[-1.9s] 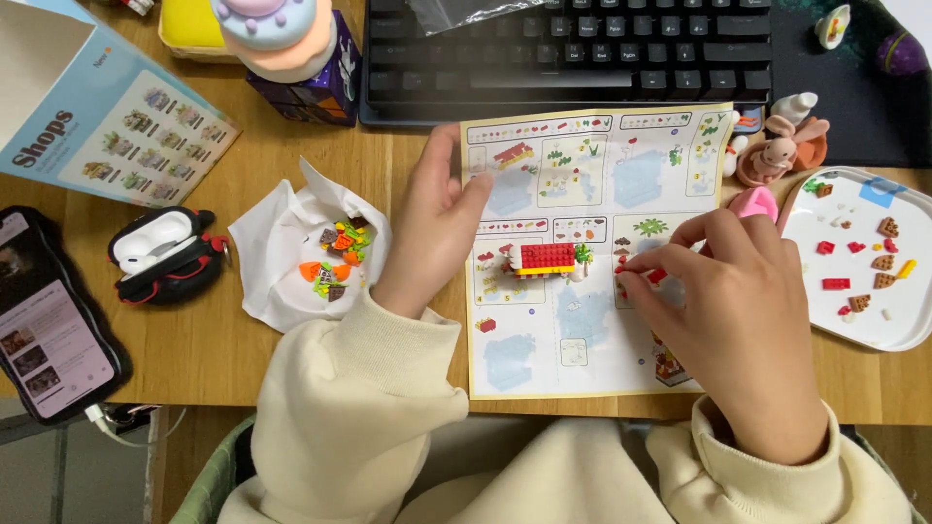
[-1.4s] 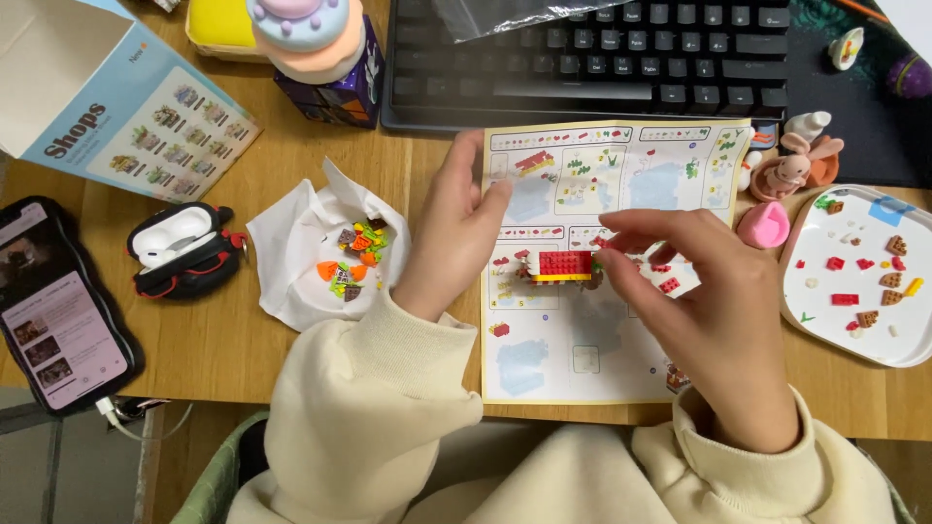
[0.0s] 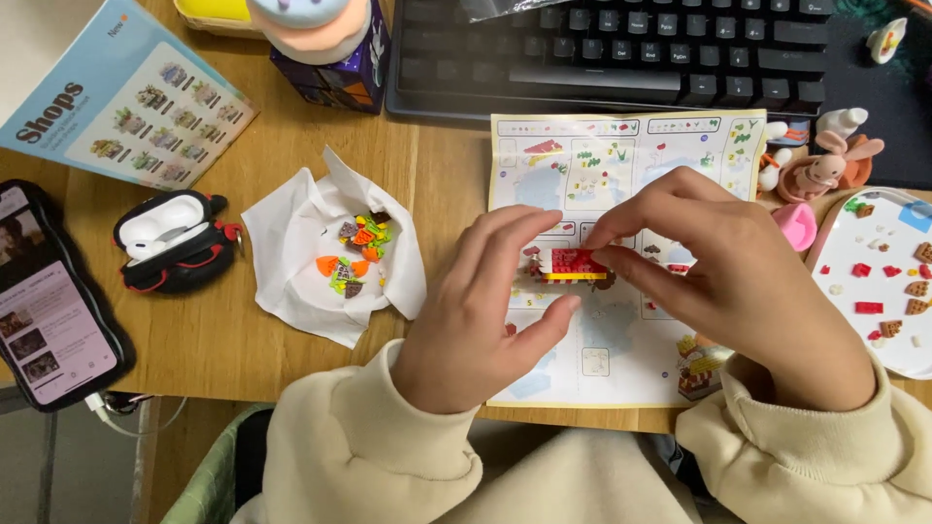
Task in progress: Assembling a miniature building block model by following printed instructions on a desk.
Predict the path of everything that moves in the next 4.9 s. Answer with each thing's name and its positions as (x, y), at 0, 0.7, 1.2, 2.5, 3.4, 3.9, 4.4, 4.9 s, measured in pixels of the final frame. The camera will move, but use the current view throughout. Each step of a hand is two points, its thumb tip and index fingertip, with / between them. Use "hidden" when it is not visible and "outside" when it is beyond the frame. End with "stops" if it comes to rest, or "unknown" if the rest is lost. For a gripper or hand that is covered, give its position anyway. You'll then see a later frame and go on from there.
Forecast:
left hand: (569, 293)/(555, 220) (564, 282)/(555, 221) (565, 283)/(562, 228) (571, 291)/(564, 240) (520, 161)/(488, 107) (530, 171)/(512, 115) stops
right hand: (601, 261)/(591, 244) (602, 255)/(588, 256) (604, 251)/(590, 240) (574, 267)/(582, 252) (556, 330)/(560, 268) (545, 320)/(556, 222) (541, 311)/(560, 181) (552, 293)/(557, 183)

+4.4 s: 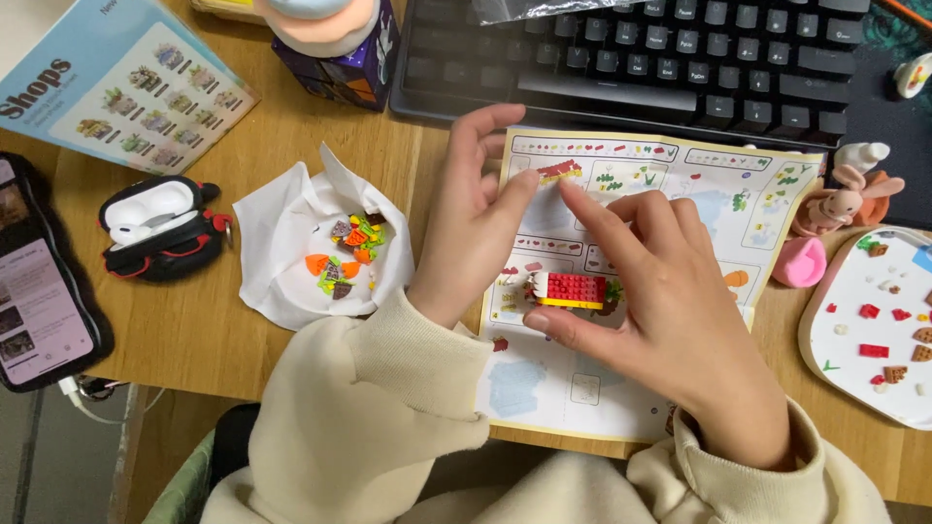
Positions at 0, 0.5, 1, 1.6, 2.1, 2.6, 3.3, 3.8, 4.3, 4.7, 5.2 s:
left hand: (531, 175)/(519, 114) (528, 174)/(519, 118) (531, 174)/(519, 118) (529, 180)/(518, 121) (533, 180)/(523, 120) (529, 176)/(516, 118) (529, 177)/(518, 122) (542, 313)/(555, 250) stops
right hand: (534, 320)/(564, 185) (547, 303)/(561, 188) (593, 270)/(582, 185) (751, 252)/(716, 229) (748, 312)/(722, 290) (666, 302)/(672, 283) (591, 287)/(591, 277) (582, 291)/(578, 271) (590, 287)/(580, 267) (587, 287)/(580, 268) (590, 284)/(586, 278)

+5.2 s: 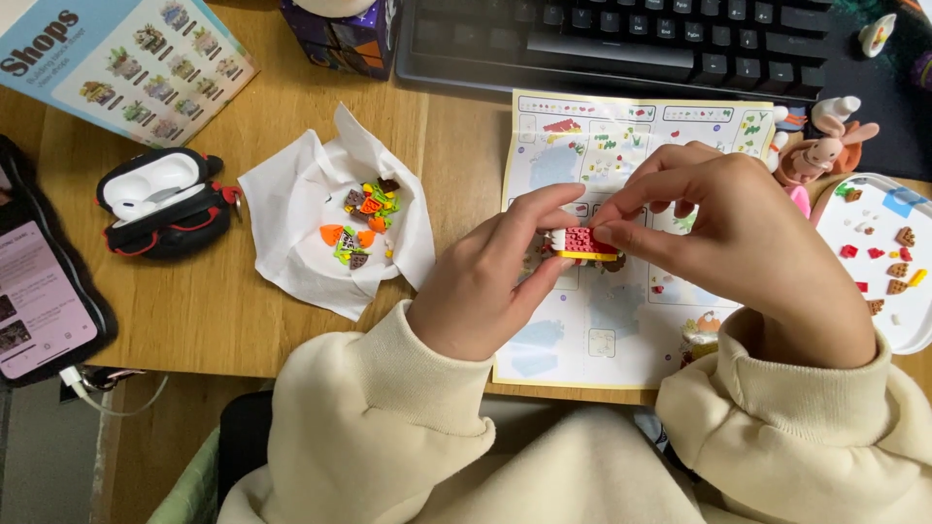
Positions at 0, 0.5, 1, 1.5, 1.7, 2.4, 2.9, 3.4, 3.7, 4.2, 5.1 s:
small red square brick: (702, 267) (702, 267) (702, 267) (702, 267) (702, 267) (702, 267) (702, 267) (702, 267) (702, 267) (698, 271) (621, 234)
left hand: (558, 258)/(572, 196) (559, 261)/(573, 197) (565, 266)/(571, 188) (550, 152)/(519, 84) (536, 135)/(518, 68) (533, 140)/(524, 75) (537, 141)/(526, 72) (541, 143)/(530, 77) (543, 141)/(532, 78) (540, 142)/(529, 80) (534, 139)/(523, 72)
right hand: (604, 230)/(598, 226) (605, 232)/(595, 225) (623, 230)/(608, 209) (595, 275)/(597, 230) (600, 260)/(596, 225) (596, 258)/(594, 232) (600, 258)/(600, 226) (717, 242)/(716, 214) (728, 272)/(723, 250) (690, 286)/(706, 267) (625, 247)/(629, 219)

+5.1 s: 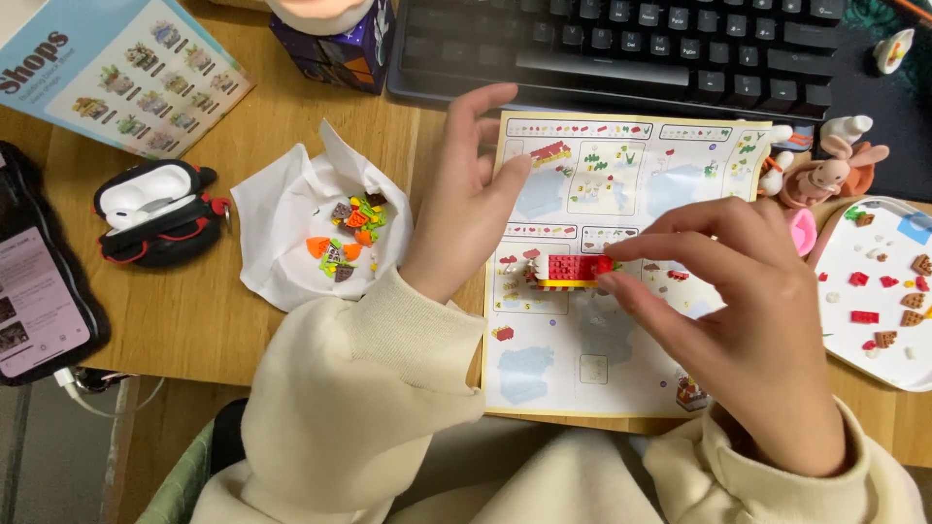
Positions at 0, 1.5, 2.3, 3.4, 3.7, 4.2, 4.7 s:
small red square brick: (601, 265) (588, 264) (592, 267) (579, 264) (576, 265) hidden hidden
left hand: (524, 160)/(512, 93) (564, 288)/(576, 254) (568, 290)/(577, 254) (523, 157)/(514, 97) (521, 160)/(519, 98) (521, 163)/(526, 104) (504, 156)/(515, 96)
right hand: (610, 276)/(615, 247) (606, 278)/(595, 256) (600, 276)/(595, 262) (581, 268)/(576, 265) (581, 270)/(577, 270) (673, 229)/(663, 215) (686, 295)/(684, 270)

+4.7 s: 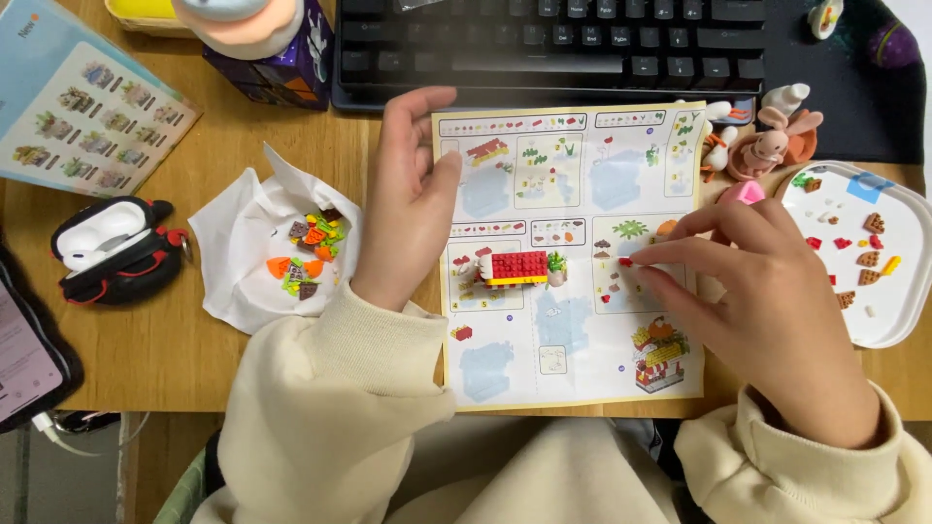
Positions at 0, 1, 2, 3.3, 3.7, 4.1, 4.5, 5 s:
small narrow red brick: (626, 262) (616, 252) (612, 252) (593, 240) (536, 237) (536, 243) (534, 244) hidden
left hand: (450, 159)/(451, 99) (511, 269)/(509, 208) (534, 244)/(536, 246) (540, 278)/(537, 233) (531, 274)/(526, 239) (529, 271)/(525, 245) stops
right hand: (641, 277)/(636, 252) (624, 261)/(620, 239) (620, 253)/(623, 242) (607, 239)/(610, 227) (546, 240)/(548, 226) (549, 244)/(546, 234) (551, 249)/(548, 242) (533, 250)/(556, 249)

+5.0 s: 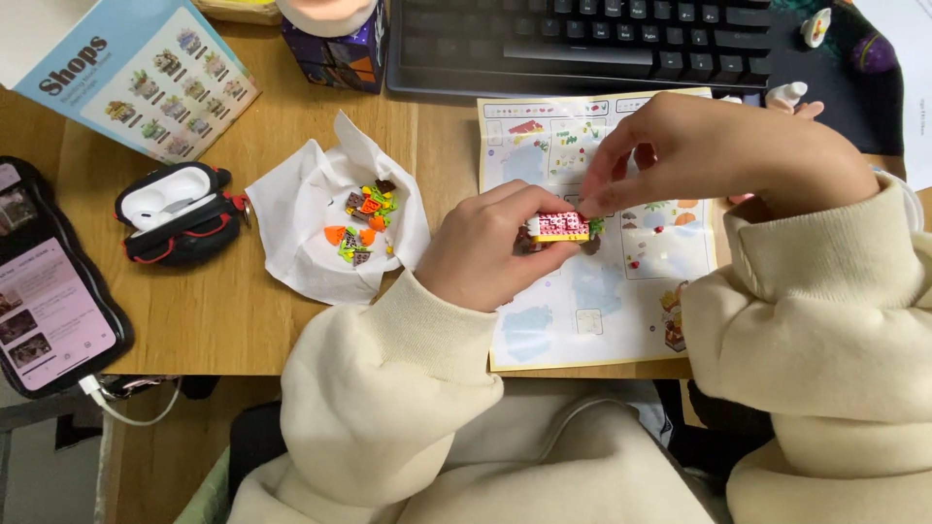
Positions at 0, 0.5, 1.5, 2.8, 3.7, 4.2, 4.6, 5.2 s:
printed instruction sheet: (600, 230) (600, 230) (599, 230) (607, 227) (602, 217) (618, 192) stops
red-roofed miniature block model: (561, 227) (565, 227) (570, 207) (592, 193) stops
tiny red block piece: hidden hidden hidden hidden hidden (637, 237) (617, 255) (617, 259)
left hand: (573, 242)/(569, 216) (516, 171)/(499, 122) (502, 146)/(494, 94) (505, 149)/(499, 110) (499, 151)/(453, 85) (593, 224)/(618, 216) (609, 241)/(601, 246) (609, 244)/(609, 253)
right hand: (581, 212)/(596, 215) (612, 220)/(600, 197) (595, 208)/(601, 203) (667, 224)/(661, 206) (662, 230)/(670, 212) (649, 239)/(648, 232) (627, 261)/(617, 259) (618, 274)/(616, 266)

